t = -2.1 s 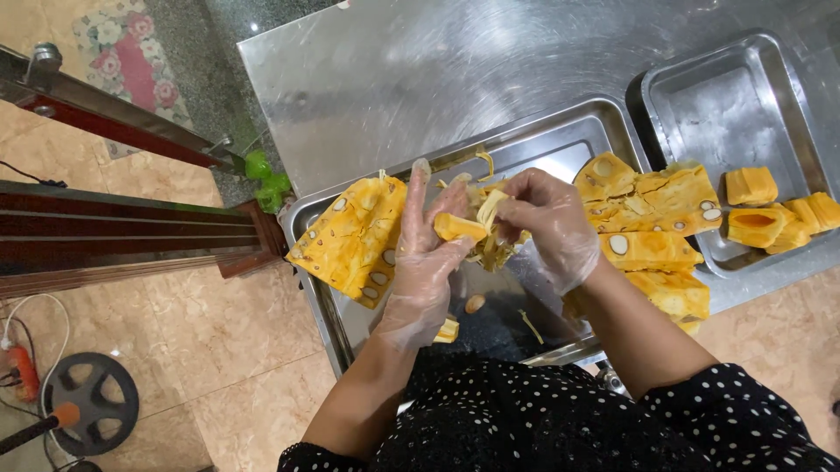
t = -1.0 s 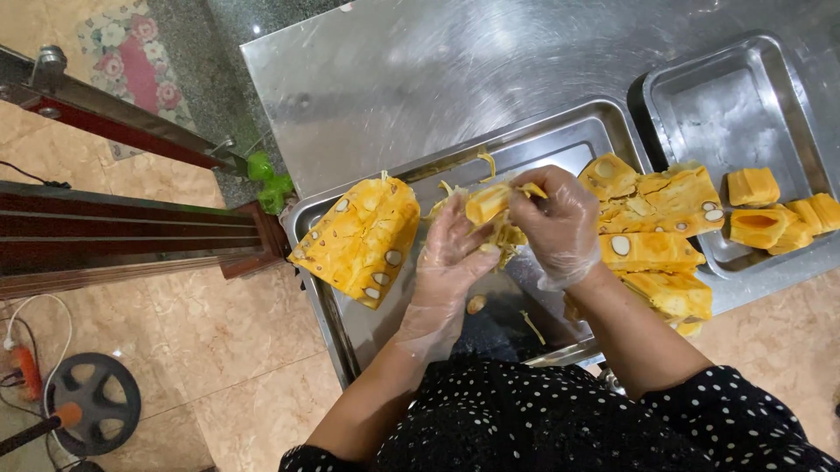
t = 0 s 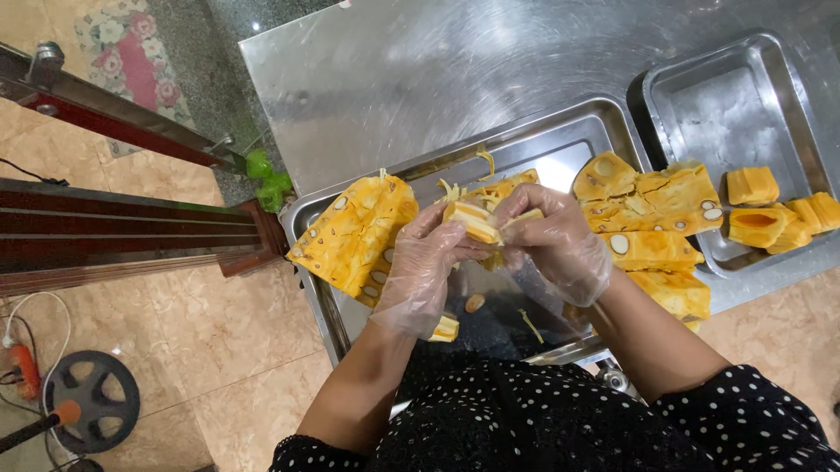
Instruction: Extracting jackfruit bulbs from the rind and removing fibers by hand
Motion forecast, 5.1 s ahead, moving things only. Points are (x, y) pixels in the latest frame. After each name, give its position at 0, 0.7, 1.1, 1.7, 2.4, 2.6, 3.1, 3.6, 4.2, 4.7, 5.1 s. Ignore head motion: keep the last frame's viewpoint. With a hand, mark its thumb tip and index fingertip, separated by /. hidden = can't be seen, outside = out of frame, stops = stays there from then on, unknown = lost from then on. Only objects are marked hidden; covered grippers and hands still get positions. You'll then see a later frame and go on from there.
yellow jackfruit bulb: (472, 223) (464, 231) (468, 235) (466, 232) (471, 247) (472, 251) (474, 243) (447, 206) (464, 213) (546, 226) (798, 135)
small bunch of pale jackfruit fibers: (522, 219) (503, 231) (511, 233) (508, 221) (516, 234) (519, 221) (525, 184) (491, 194) hidden hidden hidden
left hand: (468, 222)/(467, 202) (460, 217)/(454, 221) (465, 223)/(460, 222) (460, 218)/(454, 221) (471, 240)/(465, 236) (469, 250)/(474, 239) (470, 255)/(482, 217) (429, 212)/(443, 198) (436, 202)/(472, 204) (514, 247)/(531, 228) (505, 237)/(478, 194)
right hand: (502, 238)/(511, 225) (487, 239)/(480, 224) (497, 241)/(486, 228) (491, 241)/(486, 218) (499, 258)/(483, 243) (511, 243)/(496, 235) (537, 204)/(533, 188) (526, 246)/(492, 190) (511, 246)/(530, 133) (541, 237)/(554, 150) (786, 138)/outside

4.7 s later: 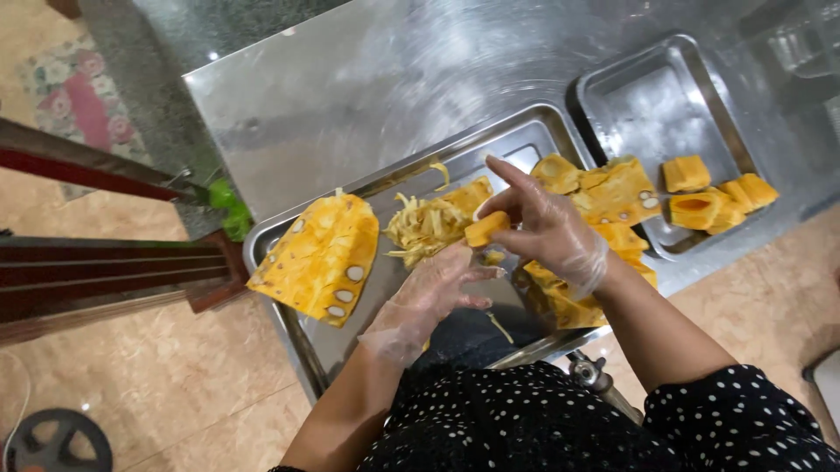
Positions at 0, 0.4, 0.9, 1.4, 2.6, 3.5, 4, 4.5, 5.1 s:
yellow jackfruit bulb: (487, 229) (714, 124) hidden hidden (729, 163) stops
small yellow jackfruit bulb: (415, 340) (415, 340) (415, 340) (411, 331) (426, 268) (426, 265) (452, 284) (435, 279) (448, 272)
left hand: (466, 252)/(485, 232) (456, 243)/(432, 204) (393, 252)/(402, 240) (397, 334)/(409, 310) (423, 282)/(413, 243) (440, 282)/(421, 244) (450, 300)/(416, 226) (437, 296)/(403, 217) (435, 281)/(443, 232)
right hand: (493, 240)/(495, 156) (706, 128)/(773, 69) (744, 170)/(761, 134) unknown

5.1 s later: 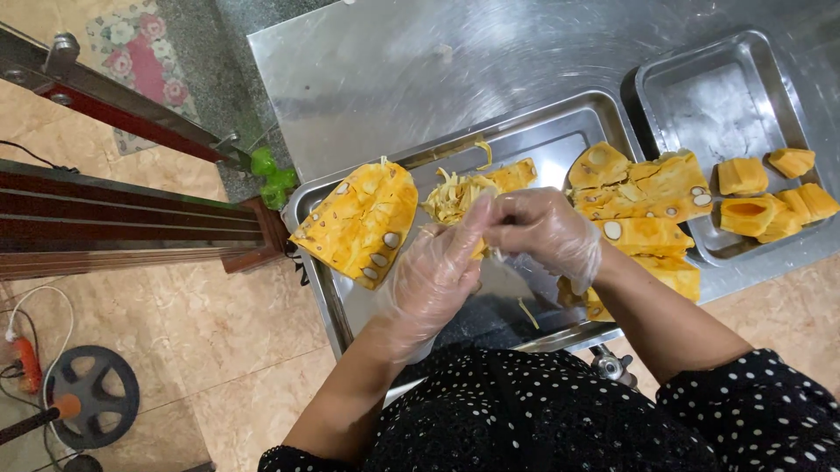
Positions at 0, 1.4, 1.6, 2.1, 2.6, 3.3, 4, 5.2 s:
small yellow jackfruit bulb: (479, 248) (467, 236) (467, 241) (473, 244) (470, 239) (479, 239) (439, 219) (522, 193)
left hand: (466, 253)/(483, 202) (468, 246)/(443, 188) (469, 248)/(448, 194) (470, 254)/(456, 197) (472, 248)/(442, 184) (478, 255)/(457, 189) (428, 215)/(432, 190) (446, 220)/(454, 193)
right hand: (478, 239)/(480, 231) (487, 231)/(474, 217) (483, 235)/(477, 226) (492, 245)/(484, 234) (495, 241)/(487, 226) (490, 236)/(492, 234) (500, 219)/(505, 225) (532, 174)/(523, 193)

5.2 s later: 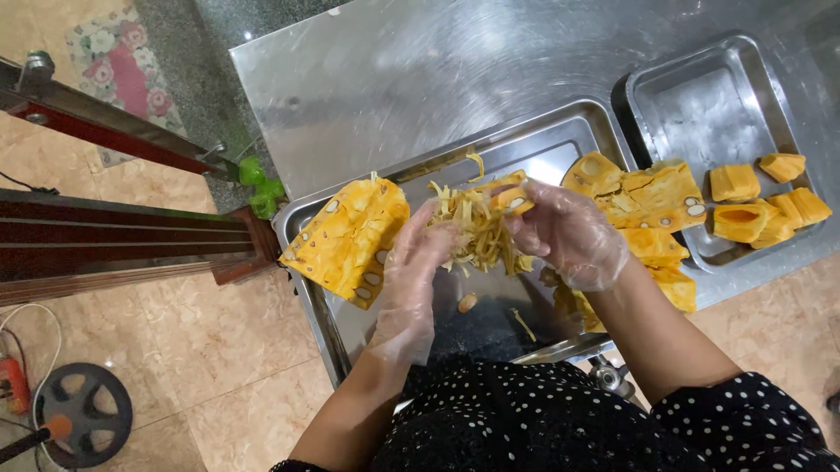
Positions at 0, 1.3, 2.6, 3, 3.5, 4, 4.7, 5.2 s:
small yellow jackfruit bulb: (513, 201) (472, 222) hidden (469, 232) (473, 233) (470, 230) (487, 234) (798, 129)
pale yellow jackfruit seed: hidden hidden hidden hidden (486, 234) (511, 213) (536, 299) (536, 299)
left hand: (437, 231)/(445, 202) (471, 221)/(467, 221) (480, 244)/(495, 230) (479, 239)/(486, 214) (476, 244)/(476, 203) (465, 250)/(463, 187) (485, 260)/(459, 188) (459, 245)/(441, 197)
right hand: (523, 181)/(514, 201) (470, 237)/(471, 218) (478, 244)/(465, 224) (474, 238)/(473, 225) (477, 242)/(475, 226) (523, 207)/(509, 197) (490, 247)/(481, 210) (783, 132)/(795, 123)

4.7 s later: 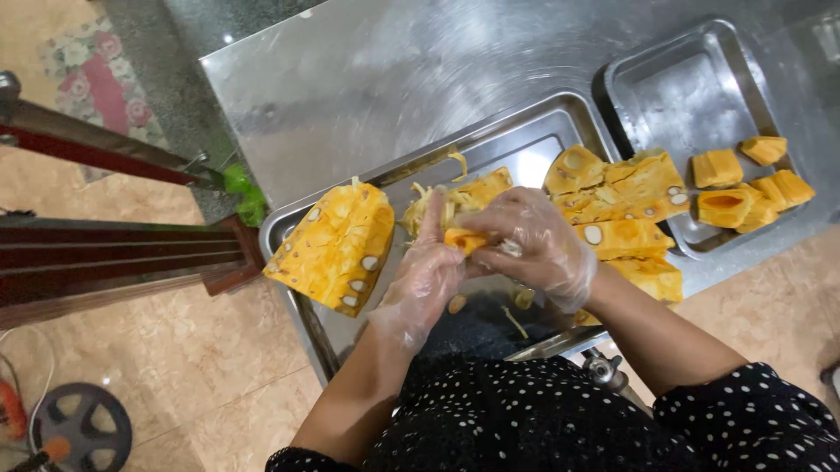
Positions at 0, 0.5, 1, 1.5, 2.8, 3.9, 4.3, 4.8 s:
small yellow jackfruit bulb: (466, 241) (775, 115) (763, 143) (748, 177) stops
pile of stringy jackfruit fibers: (433, 214) (433, 214) (433, 214) (426, 222) (459, 261) stops
left hand: (470, 264)/(440, 191) (441, 252)/(422, 202) (403, 266)/(411, 252) (493, 240)/(503, 208) (408, 293)/(416, 275) (446, 222)/(435, 194) (460, 233)/(439, 200) (456, 233)/(436, 205)
right hand: (473, 251)/(461, 215) (762, 118)/(773, 108) (761, 158)/(780, 176) (632, 116)/(633, 127) (455, 236)/(454, 205) (463, 220)/(468, 194) (466, 216)/(471, 201) (475, 220)/(470, 208)

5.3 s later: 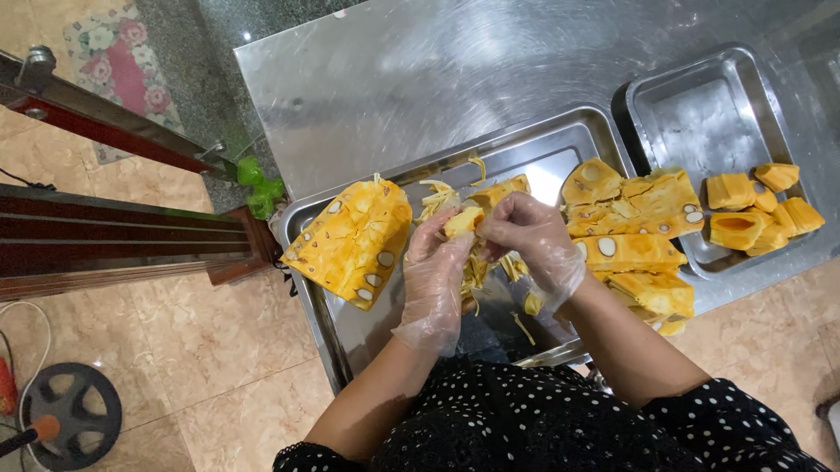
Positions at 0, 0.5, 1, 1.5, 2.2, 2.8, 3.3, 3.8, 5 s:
cut-open yellow jackfruit bulb: (463, 222) (430, 206) (458, 204) (461, 207) (456, 208) (445, 209) (455, 205) (464, 213) (460, 205)
left hand: (471, 235)/(454, 208) (406, 209)/(418, 197) (448, 222)/(439, 197) (463, 220)/(450, 200) (460, 220)/(440, 201) (430, 212)/(427, 205) (430, 208)/(438, 186) (451, 222)/(452, 193) (458, 223)/(452, 202)
right hand: (480, 229)/(491, 225) (502, 230)/(505, 228) (462, 214)/(470, 199) (469, 214)/(476, 203) (477, 215)/(477, 207) (505, 218)/(516, 213) (483, 228)/(489, 222) (452, 230)/(464, 217) (471, 231)/(476, 190)

